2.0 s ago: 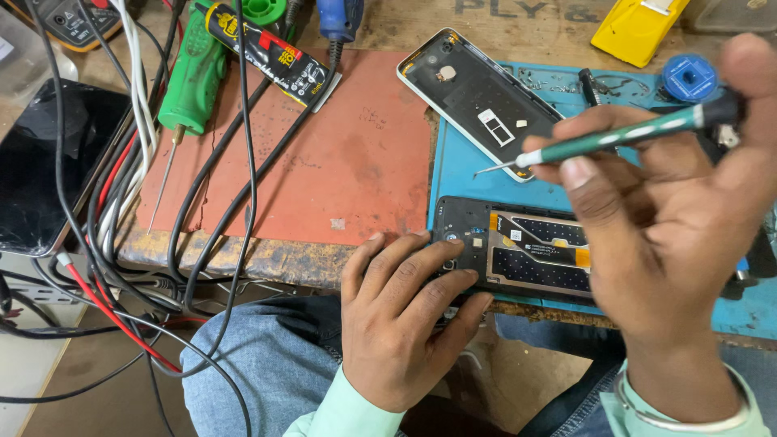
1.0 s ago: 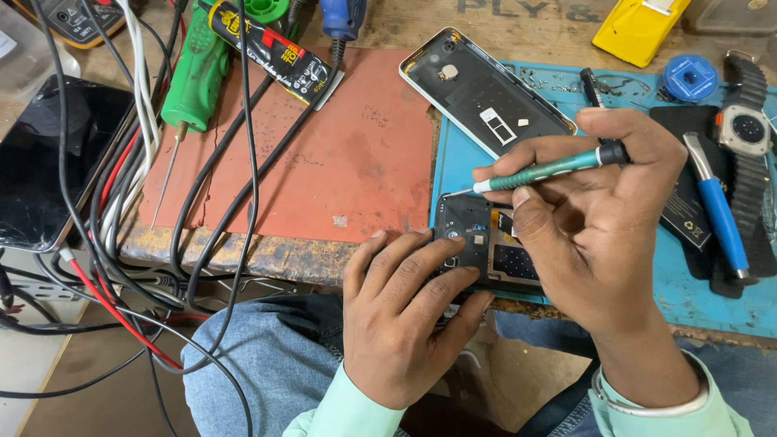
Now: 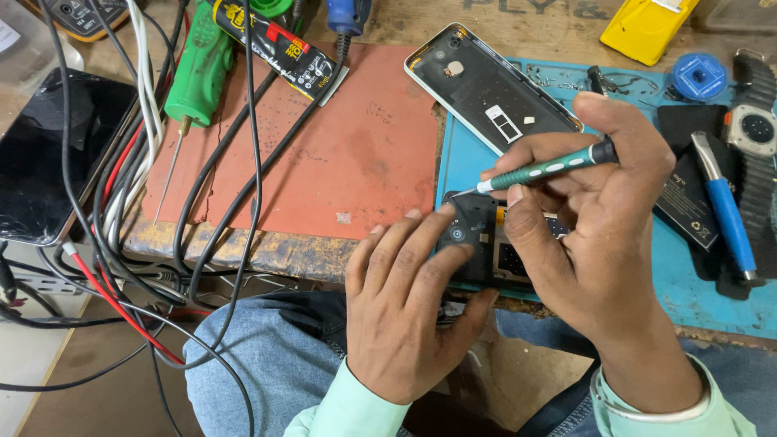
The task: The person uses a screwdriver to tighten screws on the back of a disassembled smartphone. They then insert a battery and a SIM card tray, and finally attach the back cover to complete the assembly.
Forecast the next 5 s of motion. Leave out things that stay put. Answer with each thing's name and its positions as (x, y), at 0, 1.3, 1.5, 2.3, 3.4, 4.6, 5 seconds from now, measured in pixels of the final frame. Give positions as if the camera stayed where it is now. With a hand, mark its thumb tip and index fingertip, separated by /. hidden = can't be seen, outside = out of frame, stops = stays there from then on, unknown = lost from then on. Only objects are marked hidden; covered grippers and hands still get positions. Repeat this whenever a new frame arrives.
green precision screwdriver: (541, 170) (544, 148) (539, 149) (494, 158) (478, 141) (487, 143) (490, 136)
left hand: (487, 292)/(462, 244) (486, 291)/(447, 233) (484, 291)/(447, 235) (489, 293)/(453, 238) (495, 292)/(449, 265) (492, 294)/(478, 234) (490, 295)/(476, 236)
right hand: (510, 191)/(590, 113) (506, 171)/(608, 102) (504, 172)/(599, 102) (481, 191)/(538, 97) (466, 187)/(485, 72) (473, 187)/(513, 74) (473, 179)/(524, 64)

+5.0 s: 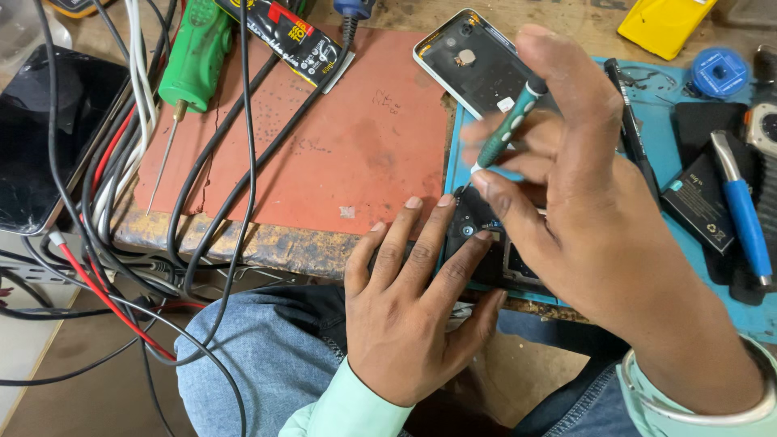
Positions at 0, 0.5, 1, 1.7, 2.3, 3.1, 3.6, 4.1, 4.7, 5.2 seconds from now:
green precision screwdriver: (504, 130) (501, 138) (719, 71) (603, 118) (632, 91) (584, 101) (650, 85) (543, 198) (539, 197) (537, 196)
left hand: (495, 294)/(483, 233) (493, 292)/(481, 231) (495, 295)/(481, 233) (492, 292)/(480, 232) (492, 293)/(479, 231) (493, 293)/(479, 231) (487, 291)/(415, 206) (490, 290)/(431, 249) stops
right hand: (483, 175)/(545, 54) (481, 175)/(548, 55) (690, 64)/(662, 87) (589, 124)/(649, 10) (616, 100)/(623, 80) (584, 117)/(586, 95) (641, 88)/(711, 18) (534, 213)/(618, 118) (527, 211)/(604, 122) (525, 215)/(602, 125)

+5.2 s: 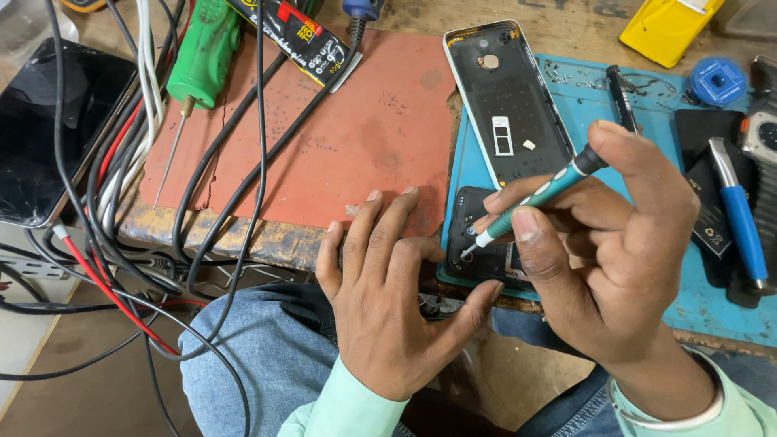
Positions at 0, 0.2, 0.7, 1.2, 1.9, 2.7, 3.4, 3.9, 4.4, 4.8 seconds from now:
green precision screwdriver: (540, 198) (536, 212) (504, 229) (501, 232) (507, 233) (481, 239) (452, 252) (473, 226) stops
left hand: (491, 289)/(435, 251) (491, 288)/(435, 253) (486, 280)/(446, 256) (474, 285)/(452, 252) (477, 283)/(449, 250) (464, 291)/(443, 254) (465, 284)/(437, 249) (461, 291)/(441, 254) (458, 288)/(438, 239) (457, 292)/(442, 255)
right hand: (528, 216)/(605, 130) (525, 233)/(596, 145) (497, 272)/(530, 174) (466, 261)/(508, 160) (478, 267)/(528, 162) (443, 258)/(482, 162) (461, 287)/(467, 206) (460, 263)/(503, 183) (455, 300)/(451, 220) (444, 279)/(485, 185)

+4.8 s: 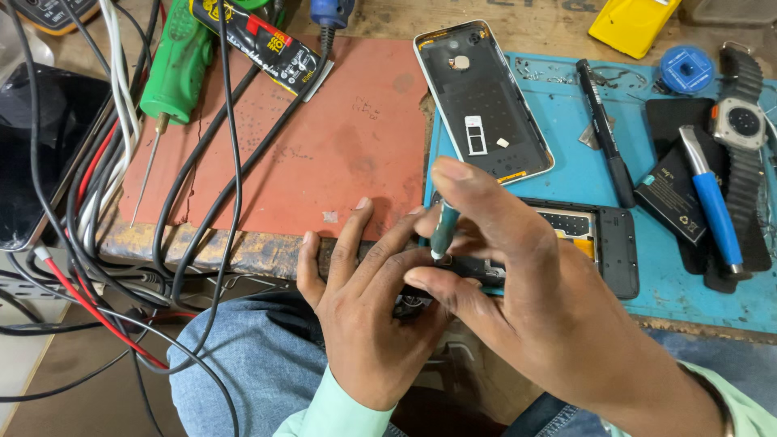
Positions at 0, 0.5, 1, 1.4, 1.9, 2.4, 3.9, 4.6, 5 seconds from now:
green precision screwdriver: (444, 227) (434, 249) (440, 238) (566, 171) (541, 93) (523, 93) (605, 88) (578, 132) (588, 131)
left hand: (446, 291)/(428, 256) (455, 285)/(429, 252) (448, 288)/(427, 252) (474, 287)/(437, 247) (473, 286)/(437, 246) (474, 285)/(435, 247) (479, 293)/(417, 239) (480, 295)/(418, 246) (481, 294)/(420, 247)
right hand: (425, 280)/(451, 186) (440, 283)/(438, 207) (440, 270)/(455, 192) (545, 182)/(609, 135) (557, 127)/(559, 116) (538, 124)/(539, 115) (644, 82)/(643, 56) (593, 119)/(599, 115) (609, 138)/(673, 77)

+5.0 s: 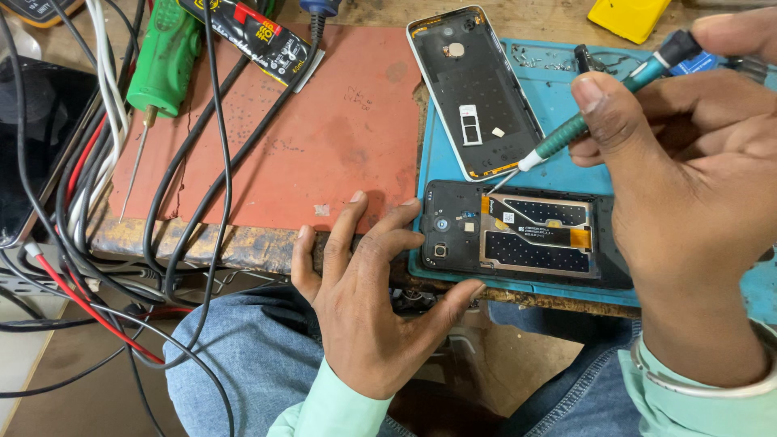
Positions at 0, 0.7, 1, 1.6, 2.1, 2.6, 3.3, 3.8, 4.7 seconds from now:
green precision screwdriver: (585, 119) (565, 119) (565, 120) (564, 122) (555, 129) (518, 124) (533, 120) stops
right hand: (607, 126)/(672, 60) (588, 134)/(658, 71) (588, 132)/(656, 69) (588, 142)/(656, 87) (568, 141)/(639, 93) (503, 171)/(586, 82) (504, 153)/(598, 68) (505, 152)/(597, 70) (502, 156)/(591, 68)

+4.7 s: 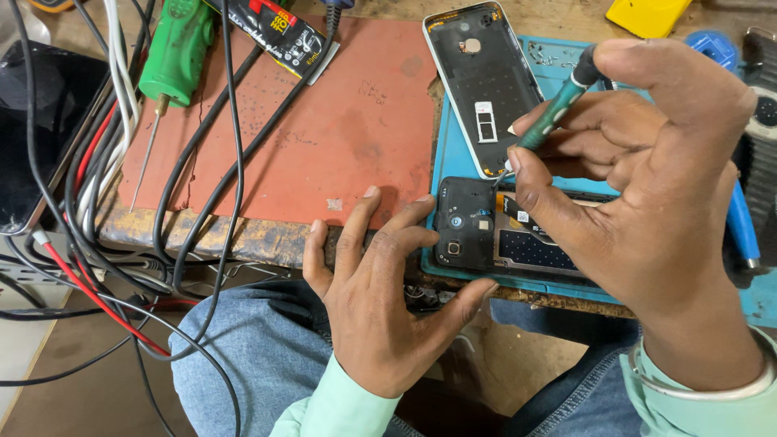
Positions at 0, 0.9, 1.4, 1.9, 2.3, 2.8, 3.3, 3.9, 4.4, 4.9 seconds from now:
green precision screwdriver: (550, 117) (548, 125) (544, 116) (544, 111) (543, 118) (536, 120) (538, 123) (542, 118) (561, 110) (551, 70)
left hand: (489, 288)/(430, 238) (490, 286)/(430, 239) (490, 288)/(461, 234) stops
right hand: (517, 155)/(618, 67) (519, 166)/(613, 80) (519, 163)/(613, 54) (518, 159)/(609, 48) (509, 160)/(600, 57) (511, 168)/(603, 73) (498, 149)/(601, 57) (510, 150)/(617, 68) (558, 135)/(647, 61) (578, 111)/(574, 68)

